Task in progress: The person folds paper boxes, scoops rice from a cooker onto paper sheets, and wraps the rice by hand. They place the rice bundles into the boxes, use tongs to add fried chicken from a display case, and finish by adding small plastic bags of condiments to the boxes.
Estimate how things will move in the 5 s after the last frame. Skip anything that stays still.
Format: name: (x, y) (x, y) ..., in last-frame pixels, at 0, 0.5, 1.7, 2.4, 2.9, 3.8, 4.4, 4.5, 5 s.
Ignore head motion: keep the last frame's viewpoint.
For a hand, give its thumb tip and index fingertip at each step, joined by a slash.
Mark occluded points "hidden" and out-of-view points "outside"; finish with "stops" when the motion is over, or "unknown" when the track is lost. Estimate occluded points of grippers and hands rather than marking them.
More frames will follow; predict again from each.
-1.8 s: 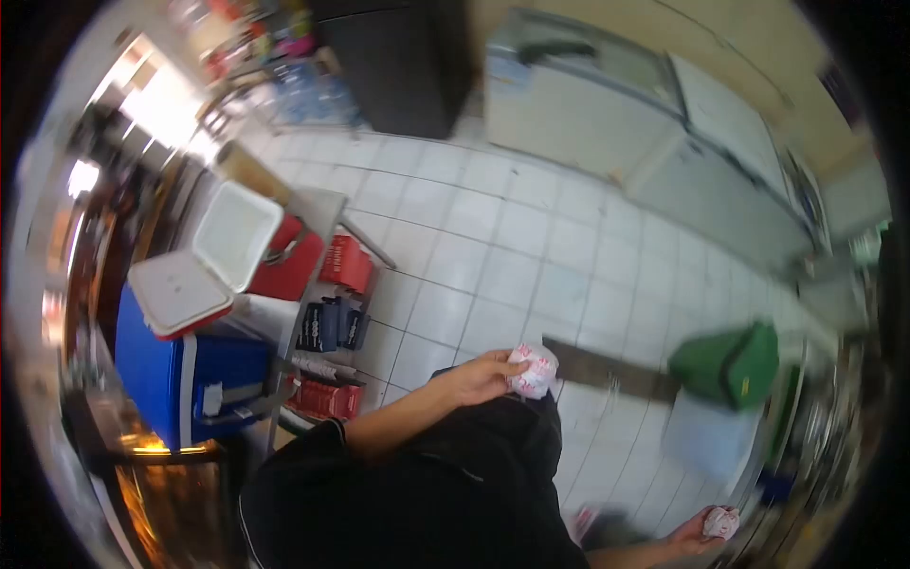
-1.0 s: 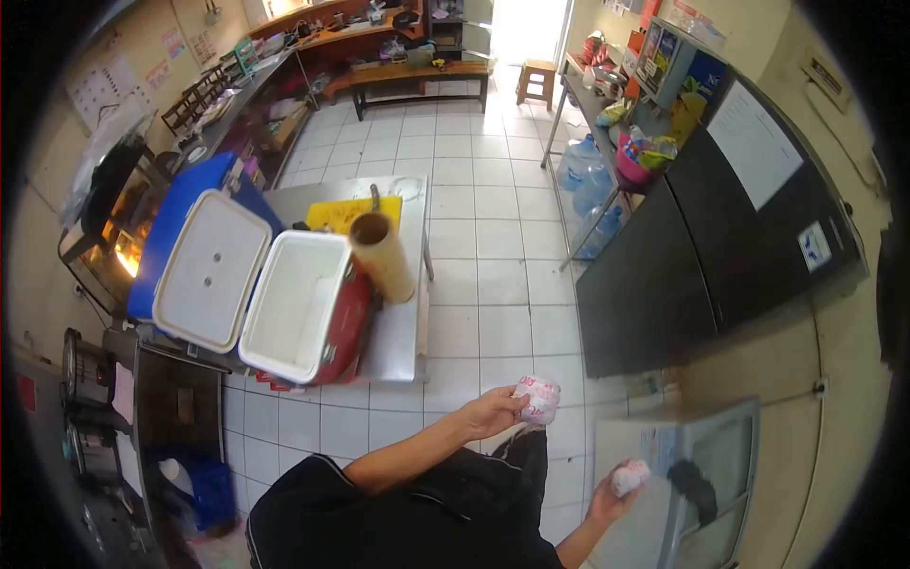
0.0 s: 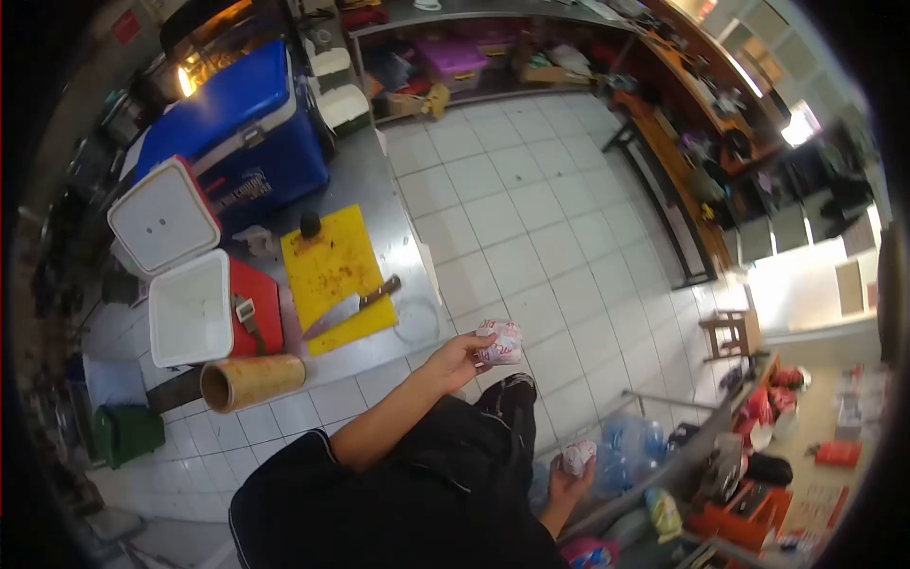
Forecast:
rice bundle in red-printed paper: (499, 343) (444, 152) (346, 129) (341, 112) stops
rice bundle in red-printed paper: (579, 457) (635, 186) (402, 13) (357, 37) (329, 83) stops
sliding glass door: hidden hidden (288, 23) (288, 23) (288, 23) (289, 8) (289, 8) (285, 8) outside
black-handled metal tongs: hidden hidden hidden hidden hidden outside (318, 7) (319, 11) outside
left hand: (492, 336)/(502, 332) (443, 144)/(439, 148) (343, 127)/(339, 131) (343, 105)/(327, 121) (342, 112)/(333, 133) outside outside/(287, 5) outside/(287, 5) outside/(288, 3)
right hand: (595, 457)/(587, 448) (644, 175)/(636, 176) (399, 8)/(396, 15) (354, 35)/(351, 43) (328, 82)/(327, 80) (375, 12)/(373, 14) (319, 17)/(319, 17) (320, 18)/(321, 18) outside

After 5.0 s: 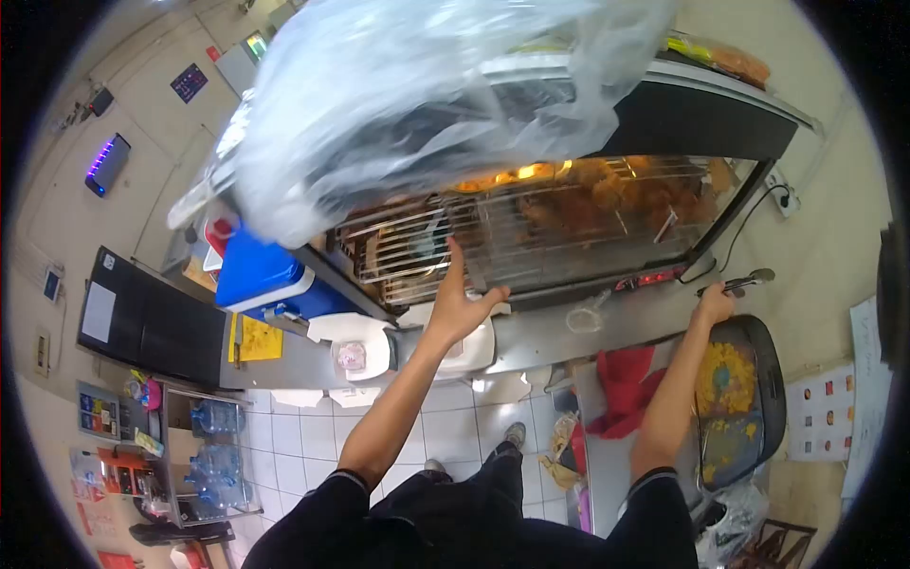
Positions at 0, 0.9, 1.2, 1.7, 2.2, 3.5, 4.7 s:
sliding glass door: (547, 228) (523, 246) stops
black-handled metal tongs: (737, 284) (342, 472) (371, 458) (414, 408) (435, 345) (382, 301) (377, 375)
left hand: (506, 290)/(447, 237) (379, 488)/(385, 477) (392, 462)/(408, 455) (431, 422)/(441, 410) (395, 453)/(400, 448) (347, 461)/(349, 457) (335, 443)/(334, 440)
right hand: (723, 280)/(722, 289) (362, 499)/(377, 478) (396, 481)/(408, 461) (421, 436)/(437, 423) (432, 380)/(461, 363) (384, 318)/(406, 307) (395, 410)/(394, 413)

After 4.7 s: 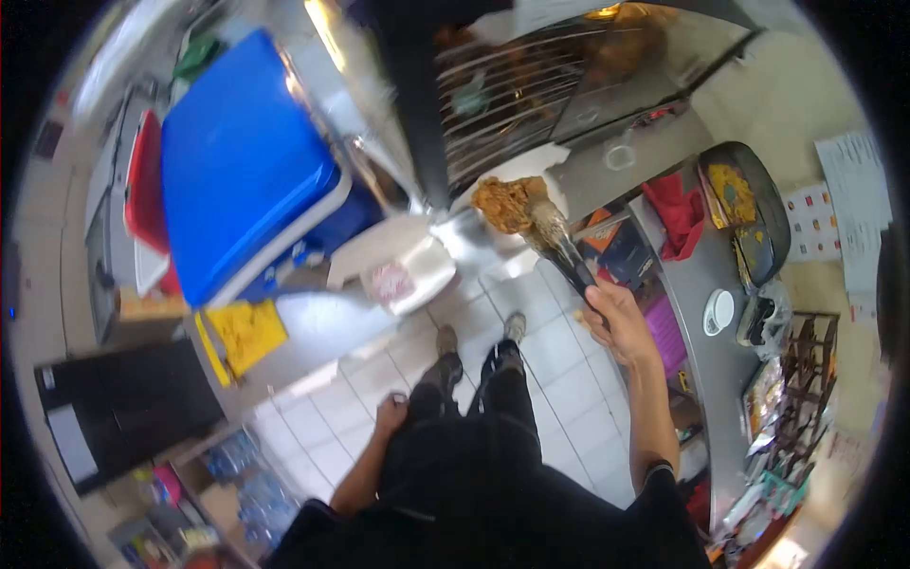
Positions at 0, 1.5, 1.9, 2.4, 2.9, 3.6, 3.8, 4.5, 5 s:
black-handled metal tongs: (564, 253) (424, 281) (423, 269) (413, 281) (422, 290) (550, 95) (536, 90) (561, 117) (488, 107)
fried chicken piece: (505, 203) (425, 276) (416, 259) (422, 257) stops
left hand: (407, 400)/(402, 396) (386, 313)/(397, 315) (393, 309)/(400, 310) (400, 304)/(399, 305) (399, 302)/(396, 304) (412, 397)/(408, 395) (413, 403)/(408, 401) (409, 403)/(405, 401) (403, 403)/(401, 401)
right hand: (589, 290)/(579, 296) (425, 297)/(456, 286) (429, 291)/(449, 268) (406, 295)/(437, 294) (423, 315)/(457, 290) (541, 117)/(563, 116) (537, 104)/(549, 103) (551, 146)/(580, 115) (517, 130)/(505, 78)

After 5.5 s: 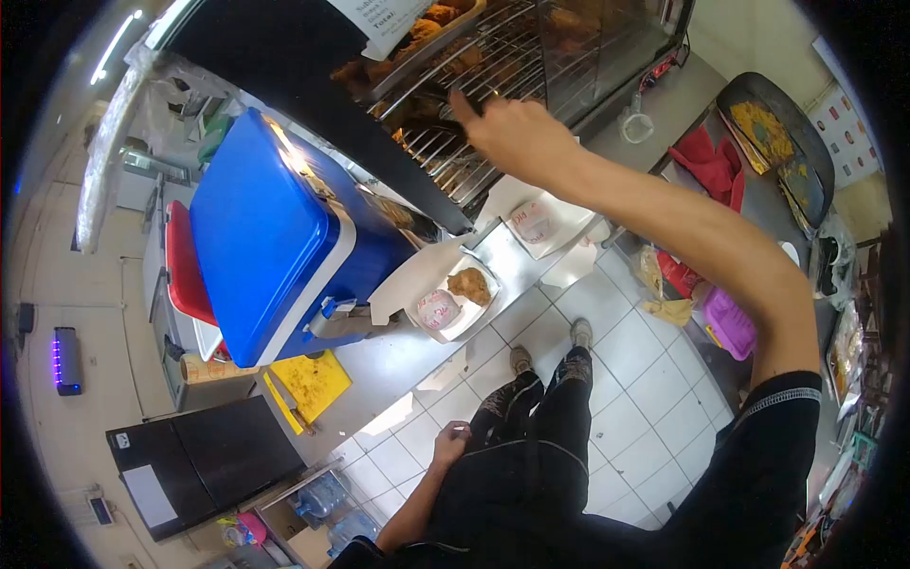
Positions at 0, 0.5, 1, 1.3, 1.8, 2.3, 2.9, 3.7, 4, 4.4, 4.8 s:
black-handled metal tongs: (451, 114) (550, 131) (623, 245) (594, 217) (594, 197) (581, 203) (596, 229) (102, 128) (179, 127) (280, 141) (280, 141)
fried chicken piece: hidden (475, 96) (582, 211) (557, 197) (554, 180) (557, 186) (563, 201) stops
left hand: (468, 428)/(467, 425) (470, 424)/(469, 422) (488, 418)/(487, 418) (502, 412)/(502, 412) (525, 395)/(524, 396) (520, 394)/(520, 392) (516, 397)/(516, 392) (495, 378)/(495, 379) (473, 387)/(470, 386) (374, 387)/(373, 387) (412, 450)/(413, 448)
right hand: (488, 137)/(458, 90) (589, 151)/(579, 138) (640, 252)/(637, 258) (605, 210)/(608, 222) (608, 210)/(613, 183) (587, 216)/(589, 188) (602, 248)/(616, 222) unknown

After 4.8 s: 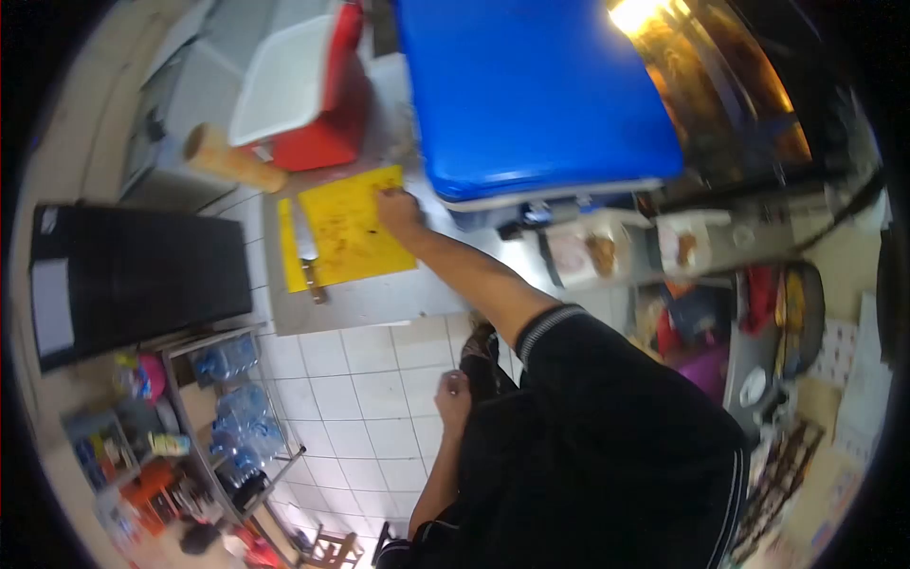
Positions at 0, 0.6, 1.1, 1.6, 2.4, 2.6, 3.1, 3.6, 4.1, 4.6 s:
dark stone pestle: (390, 198) (619, 277) (603, 243) (605, 241) (643, 264) (688, 295) (713, 243) (690, 239) (689, 237) (717, 251)
left hand: (463, 375)/(461, 372) (549, 328)/(521, 287) (571, 292)/(544, 243) (572, 290)/(543, 245) (570, 284)/(545, 247) stops
right hand: (383, 205)/(381, 196) (609, 269)/(622, 265) (597, 247)/(612, 236) (601, 236)/(614, 226) (639, 260)/(653, 254) (700, 287)/(696, 289) (707, 237)/(717, 235) (688, 232)/(699, 225) (686, 234)/(694, 229) (718, 249)/(725, 244)

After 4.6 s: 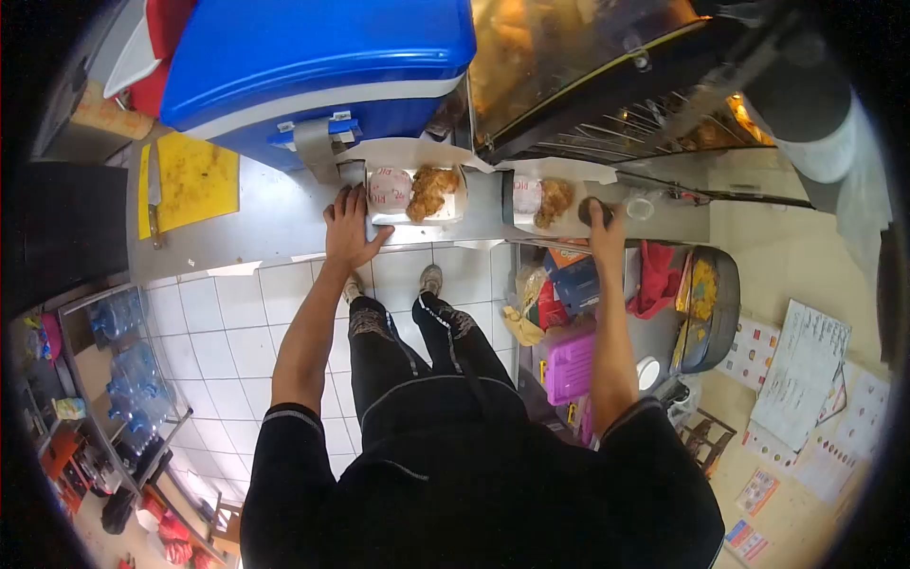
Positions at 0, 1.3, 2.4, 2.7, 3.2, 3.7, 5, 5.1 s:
rice bundle in red-printed paper: (390, 189) (390, 189) (384, 214) (395, 218) (503, 259) (637, 339) (632, 409) (632, 409)
rice bundle in red-printed paper: (526, 195) (526, 195) (539, 215) (535, 214) (602, 289) (637, 408) (654, 459) (654, 459)
white paper takeout box: (414, 188) (414, 188) (411, 210) (422, 221) (527, 273) (637, 364) (645, 422) (645, 422)
white paper takeout box: (550, 198) (550, 198) (561, 217) (556, 220) (617, 299) (640, 423) (660, 466) (660, 466)
sliding glass door: hidden (690, 158) (690, 158) (690, 158) (690, 158) (690, 158) (696, 139) (650, 107)
fried chicken piece: (431, 192) (431, 192) (423, 218) (432, 231) (529, 278) (630, 369) (631, 428) (631, 428)
fried chicken piece: (553, 201) (553, 201) (571, 228) (565, 230) (618, 307) (633, 426) (651, 470) (651, 470)
dark stone pestle: (593, 212) (265, 199) stops
left hand: (391, 230)/(361, 189) (351, 272)/(352, 264) (375, 238)/(372, 222) (384, 243)/(386, 220) (499, 284)/(489, 246) (629, 342)/(625, 335) (725, 246)/(747, 220) (716, 198)/(738, 167)
right hand: (591, 208)/(605, 205) (488, 264)/(500, 265) (573, 249)/(567, 235) (566, 253)/(563, 238) (612, 328)/(603, 309) (619, 442)/(619, 428) (644, 402)/(653, 394) (650, 385)/(658, 378)

